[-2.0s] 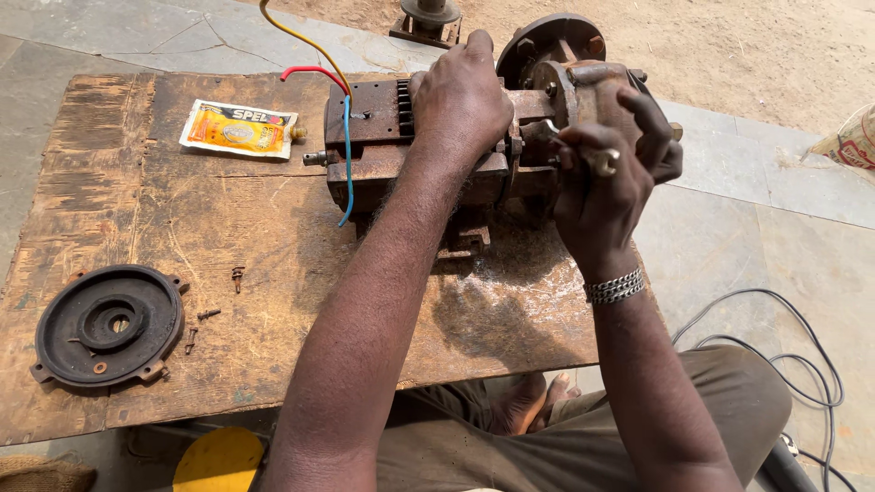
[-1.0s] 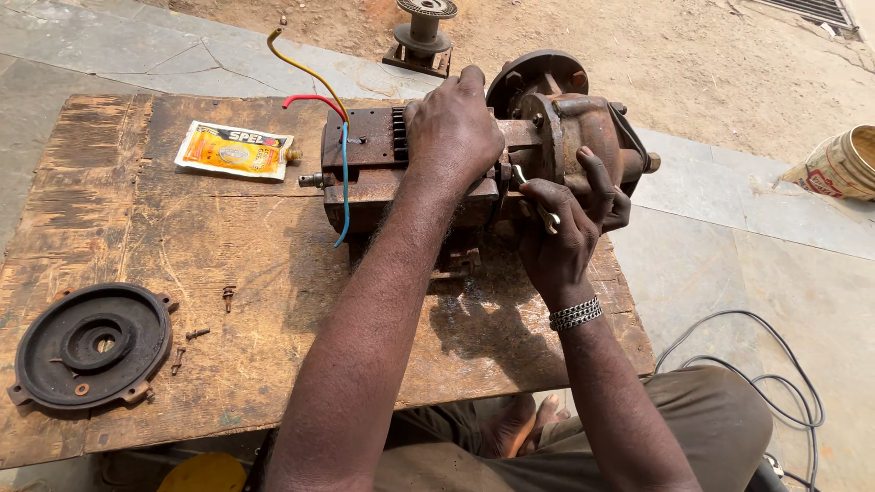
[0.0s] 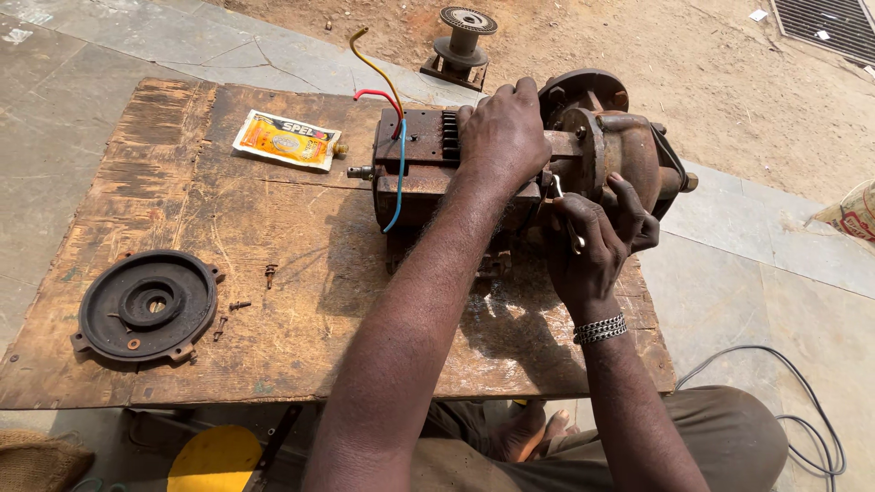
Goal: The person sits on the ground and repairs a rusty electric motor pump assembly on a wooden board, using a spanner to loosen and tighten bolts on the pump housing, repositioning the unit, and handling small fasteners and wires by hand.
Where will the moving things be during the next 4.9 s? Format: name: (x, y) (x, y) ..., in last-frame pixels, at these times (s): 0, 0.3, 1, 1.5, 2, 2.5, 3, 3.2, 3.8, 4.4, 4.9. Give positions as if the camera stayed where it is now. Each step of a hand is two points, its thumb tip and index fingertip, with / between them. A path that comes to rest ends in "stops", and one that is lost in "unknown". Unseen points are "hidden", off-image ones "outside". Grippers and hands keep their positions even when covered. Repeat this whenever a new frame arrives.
steel ring spanner: (566, 213) (566, 133) (559, 213) (570, 132) (568, 213) (561, 212) (569, 137) (597, 181) (551, 218) (561, 164) (568, 207)
left hand: (530, 137)/(520, 97) (534, 135)/(521, 95) (532, 135)/(523, 92) (536, 134)/(519, 98) (527, 139)/(519, 104) (527, 140)/(521, 106) (524, 140)/(519, 114) stops
right hand: (546, 208)/(558, 203) (572, 150)/(567, 141) (544, 220)/(553, 208) (562, 134)/(570, 128) (554, 213)/(562, 204) (541, 218)/(553, 200) (567, 126)/(574, 129) (589, 179)/(608, 181) (540, 242)/(544, 236) (564, 168)/(564, 154) (560, 213)/(566, 212)

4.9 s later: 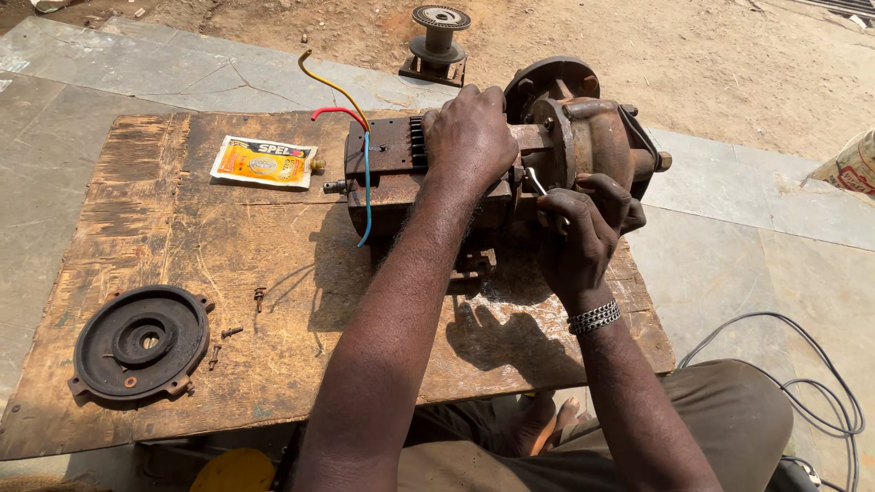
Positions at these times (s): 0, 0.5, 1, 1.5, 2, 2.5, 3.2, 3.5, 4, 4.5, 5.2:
steel ring spanner: (545, 197) (534, 205) (542, 194) (535, 140) (552, 140) (567, 157) (532, 207) (531, 206) (528, 205) (529, 211) (532, 138)
left hand: (494, 132)/(490, 110) (498, 137)/(493, 111) (505, 138)/(496, 108) (500, 140)/(499, 117) (498, 143)/(512, 126) (494, 139)/(502, 123) (496, 135)/(499, 122) (497, 134)/(500, 120) (496, 134)/(501, 120) (494, 135)/(499, 124) (500, 137)/(500, 127)
right hand: (538, 203)/(544, 202) (526, 223)/(529, 216) (530, 207)/(535, 191) (528, 134)/(534, 125) (550, 131)/(562, 135) (577, 150)/(581, 147) (525, 221)/(535, 204) (520, 223)/(532, 212) (514, 217)/(523, 207) (522, 244)/(521, 226) (524, 111)/(527, 118)

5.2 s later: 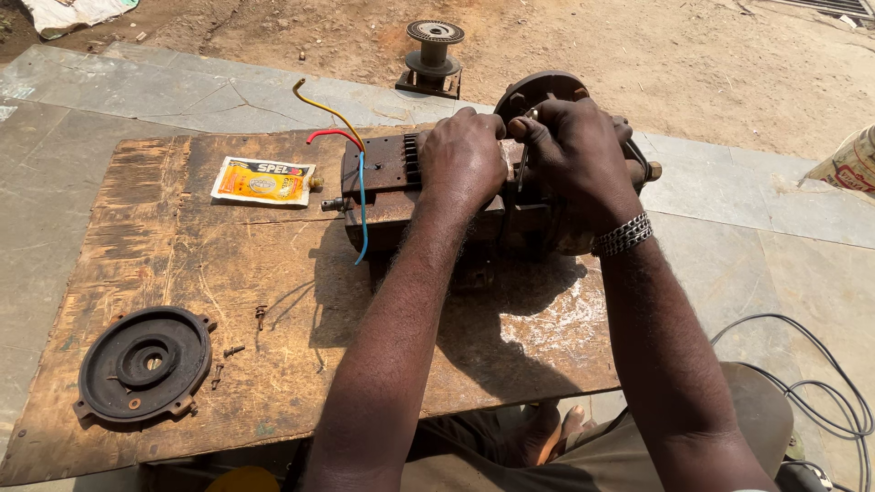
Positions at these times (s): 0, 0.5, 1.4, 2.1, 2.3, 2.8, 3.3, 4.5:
steel ring spanner: (525, 150) (541, 213) (537, 210) (538, 198) (533, 176) (535, 149) (554, 182) (528, 216)
right hand: (516, 125)/(520, 131) (526, 225)/(546, 214) (529, 226)/(542, 216) (523, 211)/(536, 190) (528, 170)/(537, 166) (539, 111)/(539, 131) (572, 173)/(569, 172) (514, 260)/(525, 224)

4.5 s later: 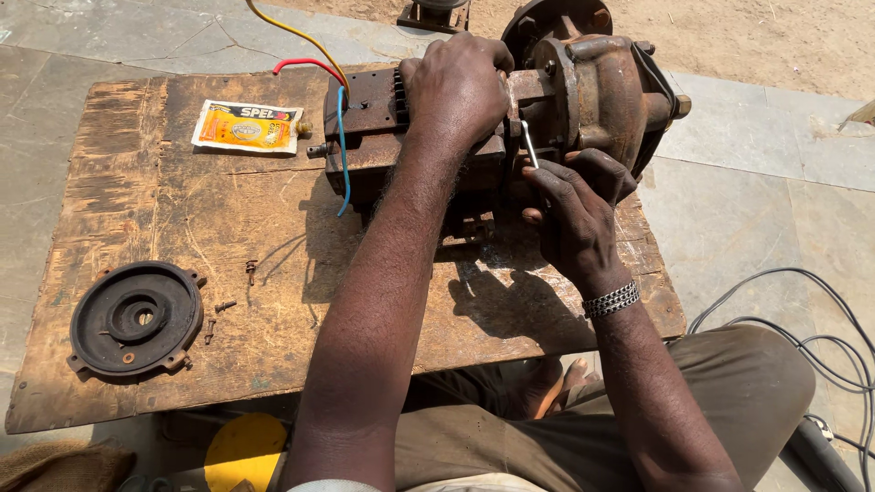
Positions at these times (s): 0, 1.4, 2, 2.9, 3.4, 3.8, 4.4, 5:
steel ring spanner: (533, 160) (545, 164) (534, 161) (550, 93) (557, 94) (551, 151) (533, 162) (532, 160)
left hand: (499, 85)/(502, 71) (490, 98)/(500, 73) stops
right hand: (517, 209)/(530, 169) (549, 208)/(547, 171) (516, 212)/(530, 176) (569, 17)/(560, 59) (576, 57)/(581, 60) (556, 155)/(560, 152) (530, 196)/(537, 189) (521, 212)/(530, 178)

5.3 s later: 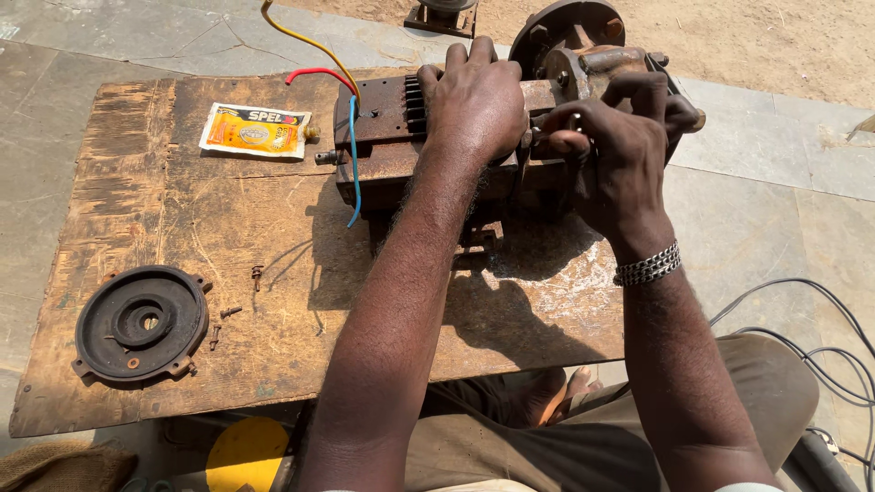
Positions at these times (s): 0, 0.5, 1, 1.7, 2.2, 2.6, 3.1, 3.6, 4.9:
steel ring spanner: (554, 130) (545, 97) (569, 95) (547, 165) (543, 166) (543, 167) (538, 95) (573, 97) (540, 166)
right hand: (549, 131)/(547, 128) (544, 33)/(551, 71) (583, 51)/(595, 64) (547, 184)/(551, 176) (532, 192)/(542, 175) (533, 220)/(540, 182) (532, 18)/(536, 58) (583, 30)/(575, 70) (534, 214)/(533, 186)

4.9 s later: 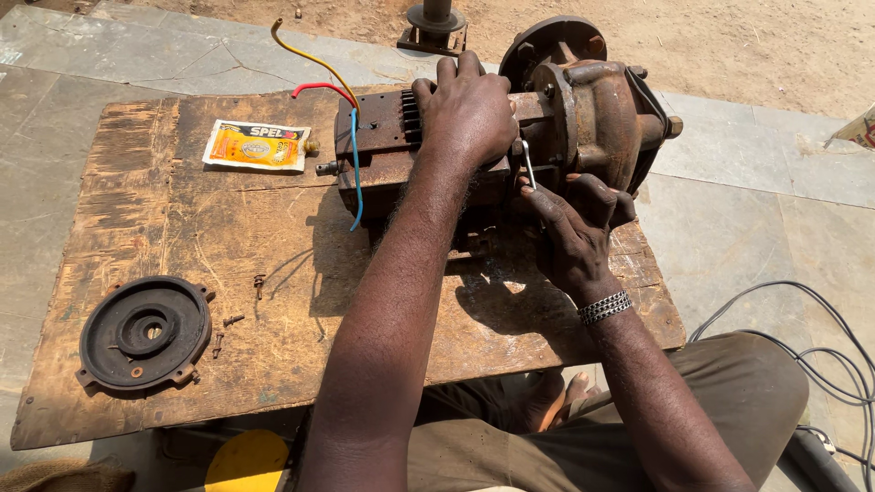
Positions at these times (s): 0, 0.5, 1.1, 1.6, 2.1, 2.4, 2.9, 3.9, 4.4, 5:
steel ring spanner: (530, 175) (531, 178) (526, 114) (543, 114) (560, 159) (538, 176) (530, 176) (545, 159) (532, 121) outside
left hand: (502, 123)/(496, 105) (497, 121)/(497, 107) (496, 119)/(498, 107) (477, 100)/(473, 89) (474, 103)/(473, 90) (477, 108)/(474, 89) (481, 104)/(473, 84) (480, 117)/(475, 97) (475, 116)/(472, 95) (491, 128)/(451, 82)
right hand: (526, 221)/(524, 193) (526, 216)/(528, 202) (515, 58)/(522, 77) (551, 72)/(565, 91) (570, 155)/(573, 151) (537, 190)/(543, 184) (522, 210)/(534, 190) (539, 173)/(540, 155) (529, 87)/(537, 106) outside

